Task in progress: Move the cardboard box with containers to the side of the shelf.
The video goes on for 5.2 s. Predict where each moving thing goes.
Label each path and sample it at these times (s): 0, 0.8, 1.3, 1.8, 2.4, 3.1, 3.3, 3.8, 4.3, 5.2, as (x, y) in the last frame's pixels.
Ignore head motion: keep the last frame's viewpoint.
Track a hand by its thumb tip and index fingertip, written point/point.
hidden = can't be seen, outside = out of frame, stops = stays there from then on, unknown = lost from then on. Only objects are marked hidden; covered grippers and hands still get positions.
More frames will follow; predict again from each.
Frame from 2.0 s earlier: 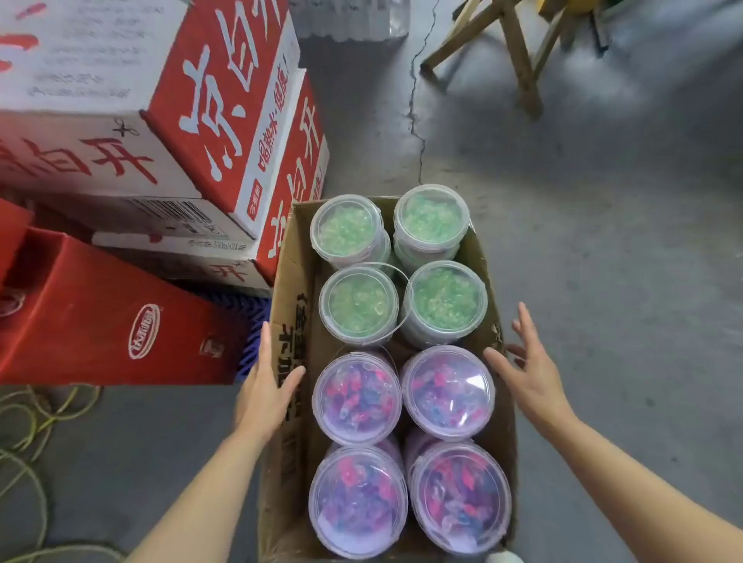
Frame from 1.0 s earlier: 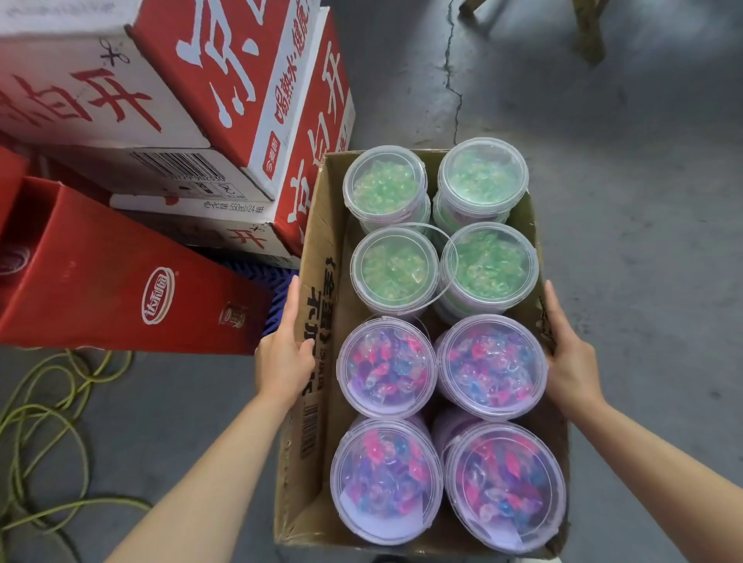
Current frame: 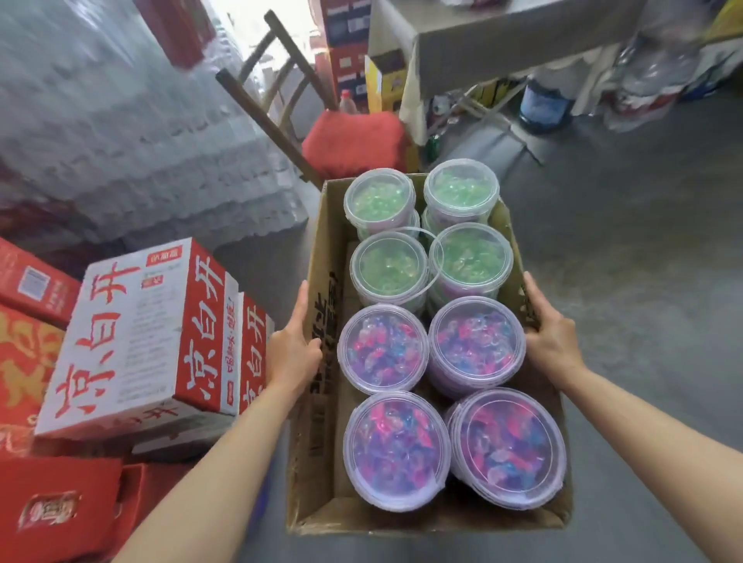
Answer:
open cardboard box: (426, 354) outside hidden hidden hidden hidden hidden hidden hidden hidden
green pod tub with pink label: (380, 200) outside hidden hidden hidden hidden hidden hidden hidden hidden
green pod tub with pink label: (461, 192) outside hidden hidden hidden hidden hidden hidden hidden hidden
green pod tub with pink label: (389, 268) outside hidden hidden hidden hidden hidden hidden hidden hidden
green pod tub with pink label: (470, 259) outside hidden hidden hidden hidden hidden hidden hidden hidden
left hand: (318, 339)/(300, 279) (742, 307)/outside unknown
right hand: (518, 332)/(523, 272) outside unknown

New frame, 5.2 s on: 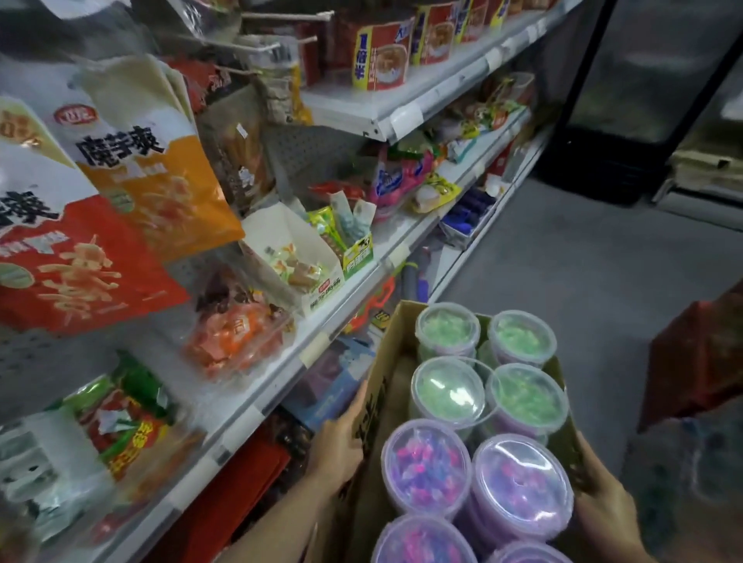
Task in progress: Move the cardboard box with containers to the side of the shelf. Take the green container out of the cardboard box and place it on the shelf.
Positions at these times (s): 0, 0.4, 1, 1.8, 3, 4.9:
open cardboard box: (459, 447) (434, 433) (438, 416) (396, 427) (398, 403) (398, 403)
green pod tub with pink label: (447, 331) (419, 329) (442, 309) (417, 329) stops
green pod tub with pink label: (521, 340) (482, 336) (504, 324) (476, 351) (469, 348) (469, 348)
green pod tub with pink label: (448, 392) (417, 383) (438, 363) (400, 381) (400, 369) (400, 369)
green pod tub with pink label: (526, 400) (483, 389) (500, 371) (458, 403) stops
left hand: (353, 436)/(362, 377) (345, 426)/(351, 373) (356, 388)/(364, 341) (322, 403)/(334, 355) (398, 368)/(368, 314) (439, 340)/(403, 299)
right hand: (554, 477)/(566, 423) (512, 454)/(523, 410) (501, 430)/(526, 391) (465, 464)/(495, 426) (518, 384)/(536, 333) (521, 373)/(465, 341)

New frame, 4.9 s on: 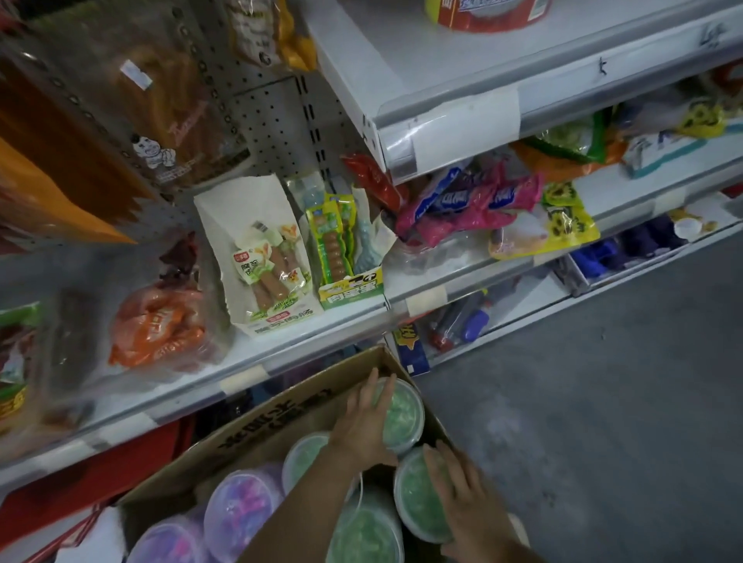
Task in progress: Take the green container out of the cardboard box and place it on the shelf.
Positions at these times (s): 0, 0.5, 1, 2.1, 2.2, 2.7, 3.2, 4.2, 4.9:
green pod tub with pink label: (392, 416) (358, 384) (183, 232) outside outside outside outside outside outside
green pod tub with pink label: (427, 493) (438, 466) (629, 317) outside outside outside outside outside outside
left hand: (398, 455)/(391, 370) (360, 427)/(339, 339) unknown
right hand: outside/(437, 474) (429, 526)/(446, 424) outside unknown

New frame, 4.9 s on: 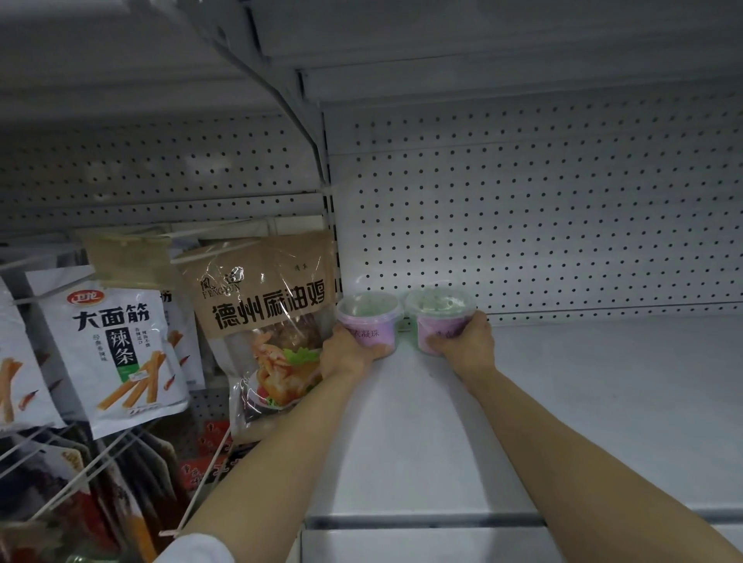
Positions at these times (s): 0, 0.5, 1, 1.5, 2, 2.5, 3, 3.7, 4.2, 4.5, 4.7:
left hand: (390, 345)/(344, 330) (384, 347)/(348, 330) (376, 348)/(351, 334) (374, 352)/(352, 332) (362, 403)/(335, 301) (313, 472)/(318, 320) outside/(223, 373) outside outside outside outside
right hand: (424, 341)/(461, 322) (423, 344)/(461, 320) (434, 350)/(464, 317) (437, 350)/(471, 318) (439, 390)/(476, 308) (423, 447)/(489, 319) outside/(383, 484) unknown

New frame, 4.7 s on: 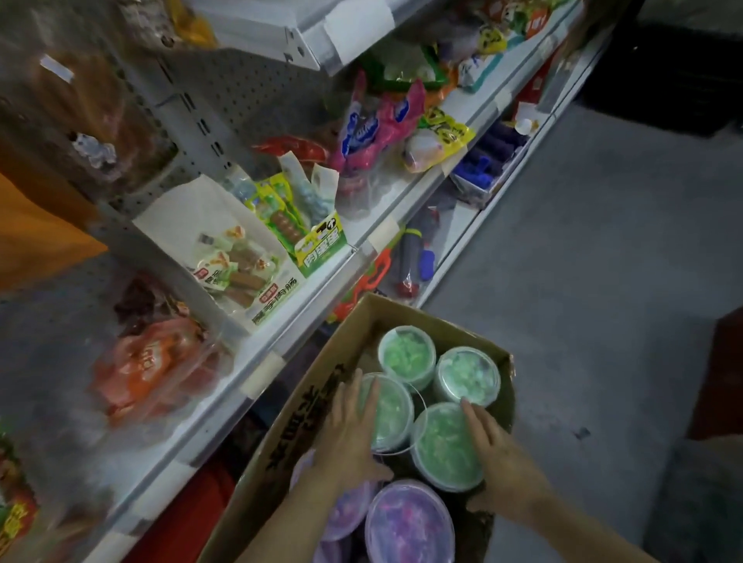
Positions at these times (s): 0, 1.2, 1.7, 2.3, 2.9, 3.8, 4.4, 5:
green pod tub with pink label: (384, 413) (381, 391) (370, 307) hidden hidden hidden outside outside
green pod tub with pink label: (449, 446) (450, 429) (487, 294) hidden hidden hidden outside outside
left hand: (392, 465)/(374, 374) (391, 413)/(365, 355) (379, 326)/(346, 270) unknown
right hand: (463, 502)/(471, 390) (433, 468)/(469, 383) (488, 337)/(519, 241) unknown

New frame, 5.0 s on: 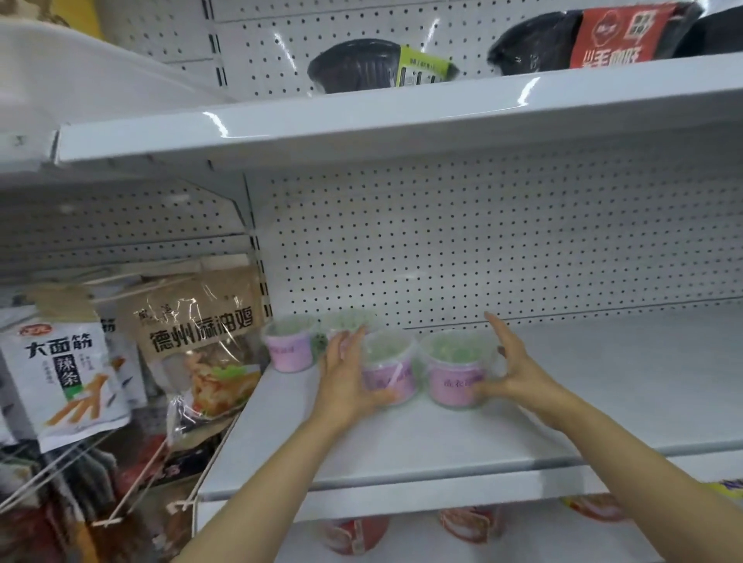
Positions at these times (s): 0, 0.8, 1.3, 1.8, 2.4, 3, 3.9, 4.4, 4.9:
green pod tub with pink label: (387, 368) (416, 340) (417, 333) stops
green pod tub with pink label: (457, 368) (476, 336) (474, 328) (473, 327) (469, 325) stops
left hand: (403, 396)/(371, 333) (407, 334)/(417, 321) (411, 328)/(423, 315) (412, 327)/(422, 312) (412, 329)/(422, 314) (415, 338)/(420, 310) (312, 410)/(333, 301) outside/(226, 384) outside
right hand: (464, 393)/(479, 318) (490, 341)/(482, 320) (491, 336)/(485, 313) (485, 333)/(479, 313) (471, 328)/(479, 312) (473, 334)/(481, 305) (430, 402)/(467, 297) outside/(405, 470) unknown

